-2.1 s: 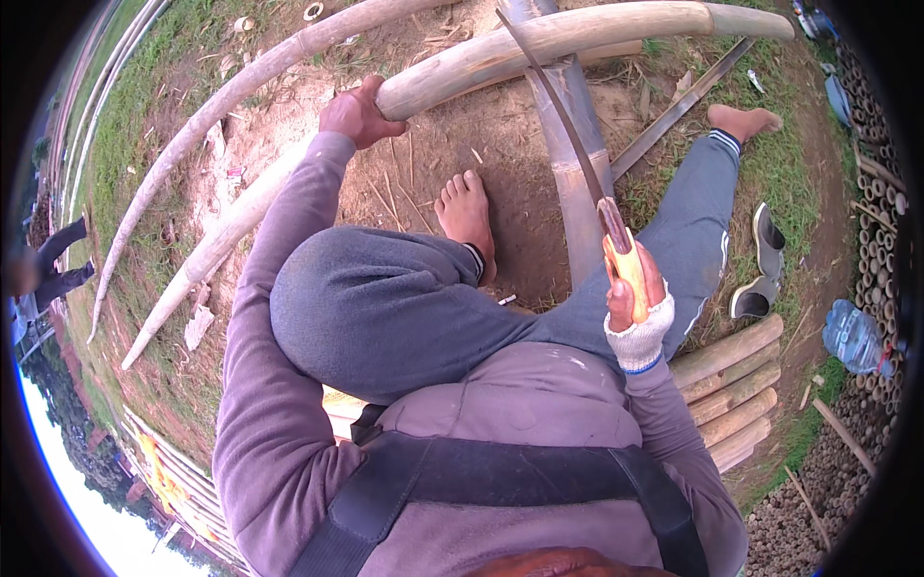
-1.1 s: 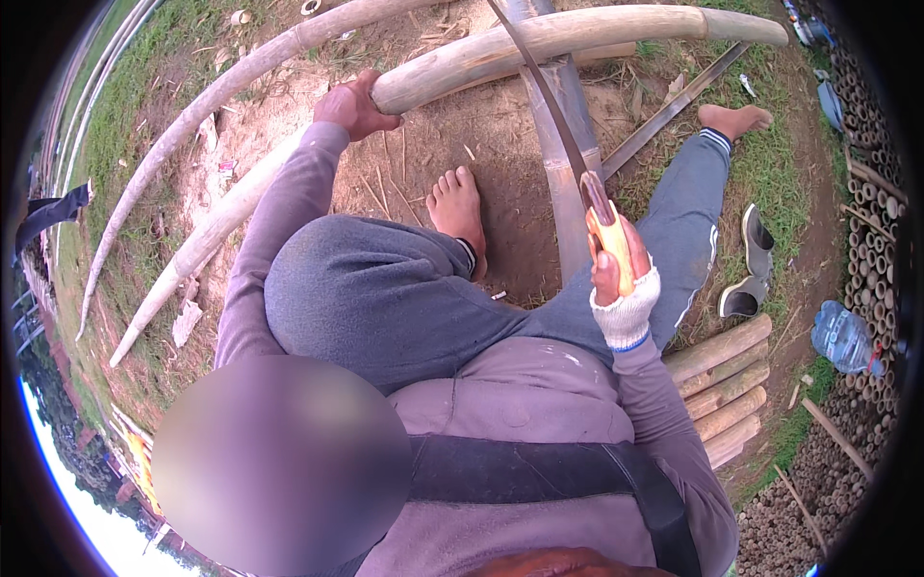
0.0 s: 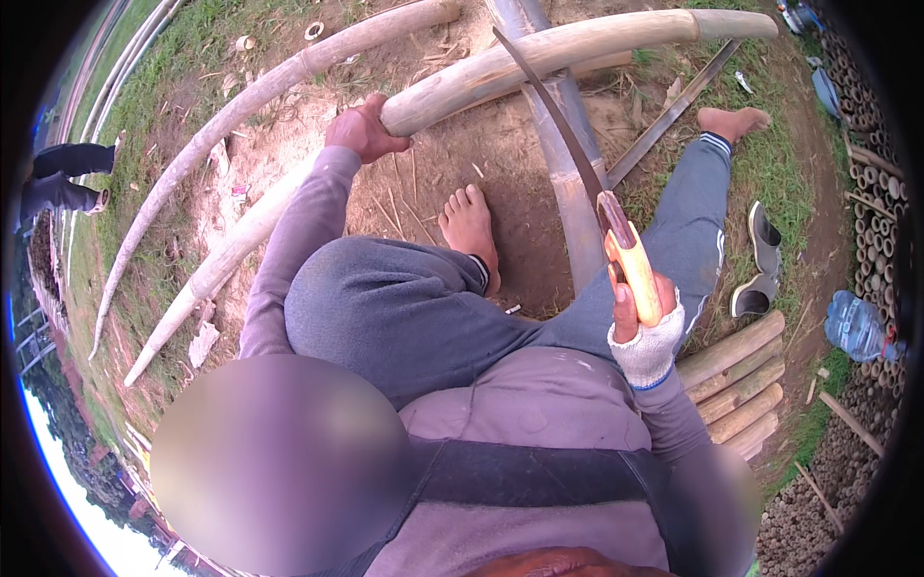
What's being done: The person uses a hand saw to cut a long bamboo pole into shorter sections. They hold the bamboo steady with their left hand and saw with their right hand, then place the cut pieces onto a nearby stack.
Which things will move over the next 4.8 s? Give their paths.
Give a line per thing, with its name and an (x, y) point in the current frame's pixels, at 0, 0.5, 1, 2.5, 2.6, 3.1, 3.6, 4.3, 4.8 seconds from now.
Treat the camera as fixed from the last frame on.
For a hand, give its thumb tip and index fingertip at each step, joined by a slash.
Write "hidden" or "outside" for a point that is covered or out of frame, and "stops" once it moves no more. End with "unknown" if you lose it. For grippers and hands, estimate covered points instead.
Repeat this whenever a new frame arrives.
hand saw with orange handle: (596, 188) (588, 173) (572, 143) (571, 125) (564, 105) (561, 113) (577, 155) (546, 82) (544, 85)
left hand: (406, 142)/(384, 106) (404, 144)/(384, 108) (403, 140)/(384, 103) (405, 145)/(392, 96) stops
right hand: (611, 275)/(628, 261) (609, 253)/(621, 245) (592, 216)/(607, 211) (586, 189)/(608, 157) (578, 172)/(601, 142) (580, 185)/(601, 153) (589, 224)/(610, 190) (555, 146)/(579, 116) (558, 162)/(580, 128)

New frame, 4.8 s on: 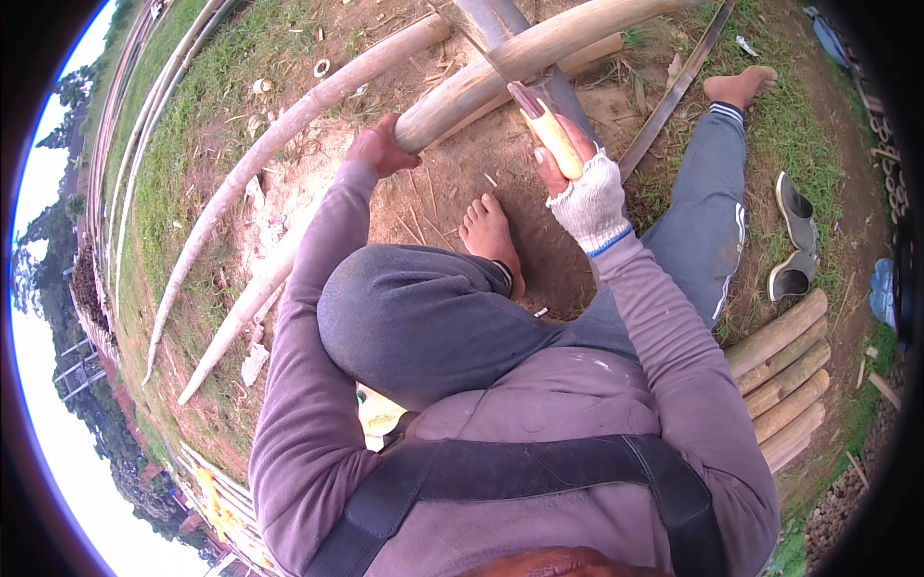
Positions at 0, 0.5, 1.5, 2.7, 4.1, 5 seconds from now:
hand saw with orange handle: (517, 91) (538, 132) (549, 143) (530, 114) (515, 81) (511, 74)
right hand: (545, 163)/(561, 126) (568, 205)/(586, 167) (564, 204)/(584, 167) (562, 185)/(580, 147) (539, 135)/(553, 104) (537, 133)/(552, 101)

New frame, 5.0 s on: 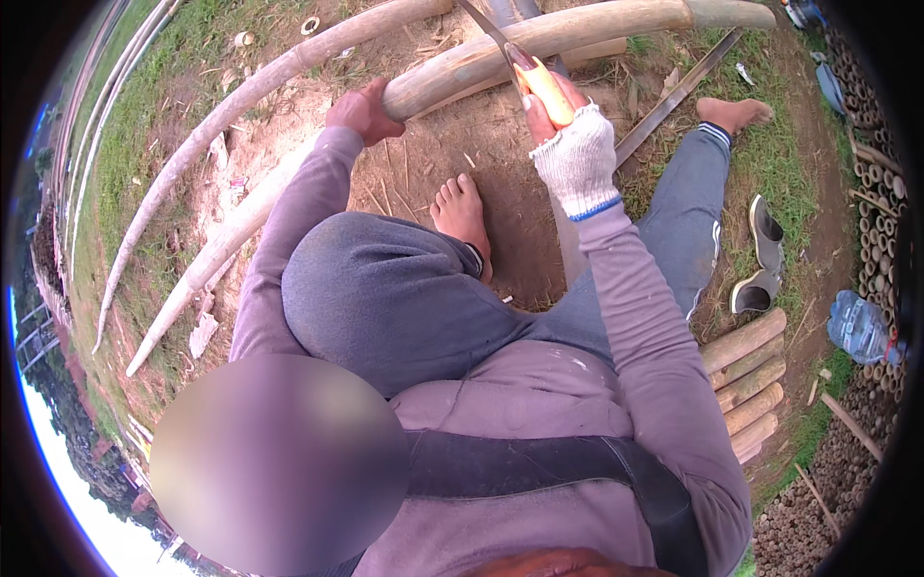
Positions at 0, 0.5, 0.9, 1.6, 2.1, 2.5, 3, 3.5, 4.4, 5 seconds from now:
hand saw with orange handle: (515, 55) (510, 42) (536, 104) (552, 123) (542, 110) (554, 132) (548, 131) (542, 122) (506, 52) (516, 79)
right hand: (532, 118)/(552, 88) (527, 98)/(543, 74) (562, 159)/(580, 156) (588, 204)/(601, 194) (594, 166)/(600, 157) (600, 205)/(607, 197) (593, 207)/(603, 195) (575, 192)/(587, 181) (529, 94)/(549, 93) (548, 133)/(564, 128)

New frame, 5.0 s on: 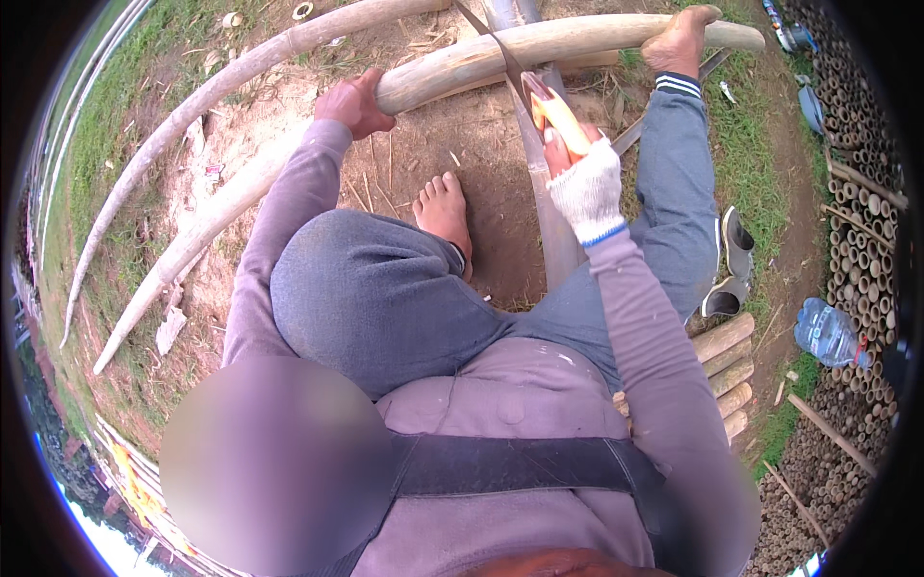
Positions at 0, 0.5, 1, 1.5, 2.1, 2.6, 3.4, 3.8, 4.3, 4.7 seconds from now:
hand saw with orange handle: (528, 84) (524, 70) (521, 62) (521, 58) (531, 91) (533, 84) (533, 108) (636, 175) (682, 250) (681, 244)
long bamboo pole: (400, 88) (402, 87) (399, 86) (398, 87) (388, 88) (385, 87) (381, 89) (331, 185) (397, 147) (397, 147)
short bamboo section: hidden hidden hidden hidden hidden hidden (609, 46) (609, 46) (609, 46) (665, 47)
left hand: (390, 117)/(380, 75) (389, 122)/(381, 74) (389, 120)/(380, 73) (390, 122)/(380, 72) (383, 121)/(374, 75) (383, 114)/(374, 63) (383, 121)/(375, 69) (402, 171)/(394, 122) (463, 98)/(453, 51) (512, 68)/(509, 14)
right hand: (553, 140)/(568, 137) (544, 121)/(561, 122) (538, 109)/(556, 110) (534, 107)/(552, 111) (548, 151)/(564, 151) (553, 141)/(568, 142) (548, 153)/(563, 162) (658, 268)/(660, 267) (631, 301)/(637, 299) (667, 272)/(669, 272)

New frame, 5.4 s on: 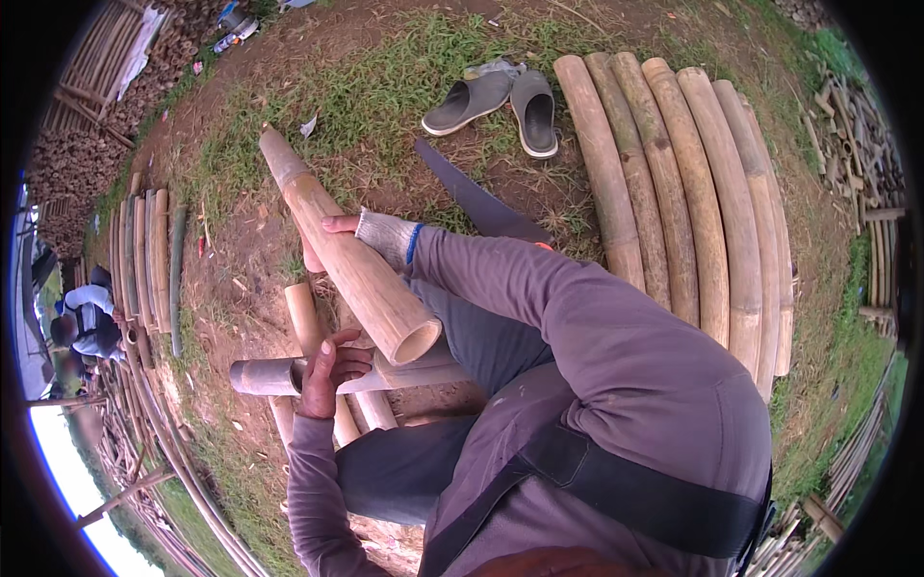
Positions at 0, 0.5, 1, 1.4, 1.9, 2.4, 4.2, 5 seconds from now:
long bamboo pole: (378, 411) (378, 411) (378, 411) (378, 411) (378, 411) (378, 411) (378, 411) (393, 493)
short bamboo section: (346, 252) (750, 187) (783, 239) (785, 244) (749, 192) stops
left hand: (331, 340)/(353, 332) (349, 339)/(331, 314) (328, 365)/(308, 345) (337, 372)/(312, 351) (350, 343)/(327, 330) (342, 386)/(321, 380) (376, 496)/(356, 500) (409, 514)/(382, 512)
right hand: (327, 222)/(329, 245) (732, 254)/(757, 222) (779, 318)/(795, 309) (767, 248)/(774, 254) (536, 195)/(534, 168) (378, 271)/(367, 253) (394, 285)/(380, 265) (397, 295)/(382, 276)

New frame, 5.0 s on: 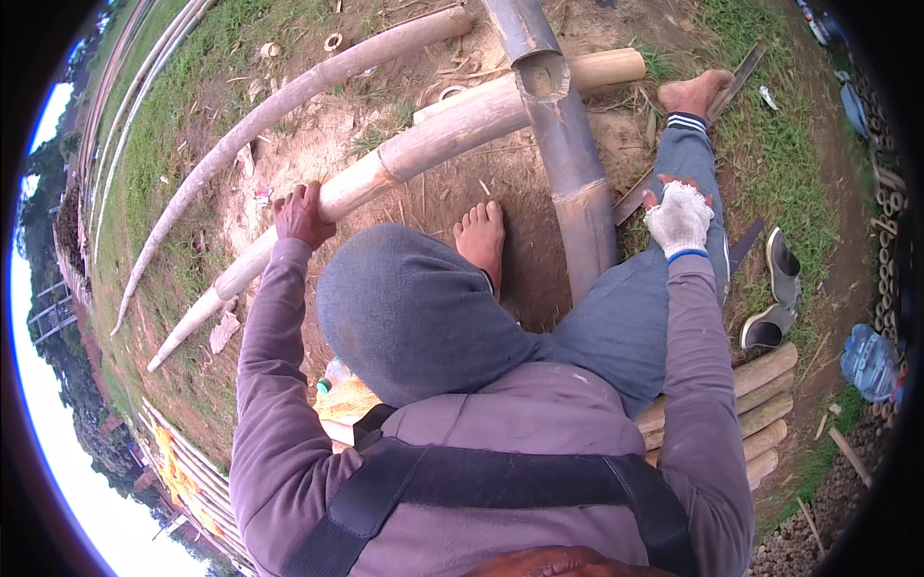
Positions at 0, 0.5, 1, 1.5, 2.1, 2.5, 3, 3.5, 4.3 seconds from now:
long bamboo pole: (344, 190) (457, 107) (444, 109) (405, 123) (405, 123) (405, 123) (506, 63) (477, 93) (496, 92)
flat bamboo measuring stick: (715, 108) (715, 108) (715, 108) (715, 108) (696, 128) (703, 135) (691, 79) (626, 17) (639, 34)
left hand: (327, 223)/(318, 187) (551, 88)/(532, 47) (573, 49)/(569, 6) (444, 219)/(445, 211) (491, 217)/(490, 205) (438, 197)/(432, 179) (614, 147)/(610, 111) (559, 97)/(555, 54) (566, 85)/(569, 41)
right hand: (647, 195)/(662, 177) (641, 182)/(656, 173) (635, 178)/(648, 170) (621, 188)/(635, 173) (620, 189)/(657, 186) (653, 181)/(653, 181) (587, 155)/(598, 131) (722, 272)/(742, 264) (676, 332)/(672, 335)

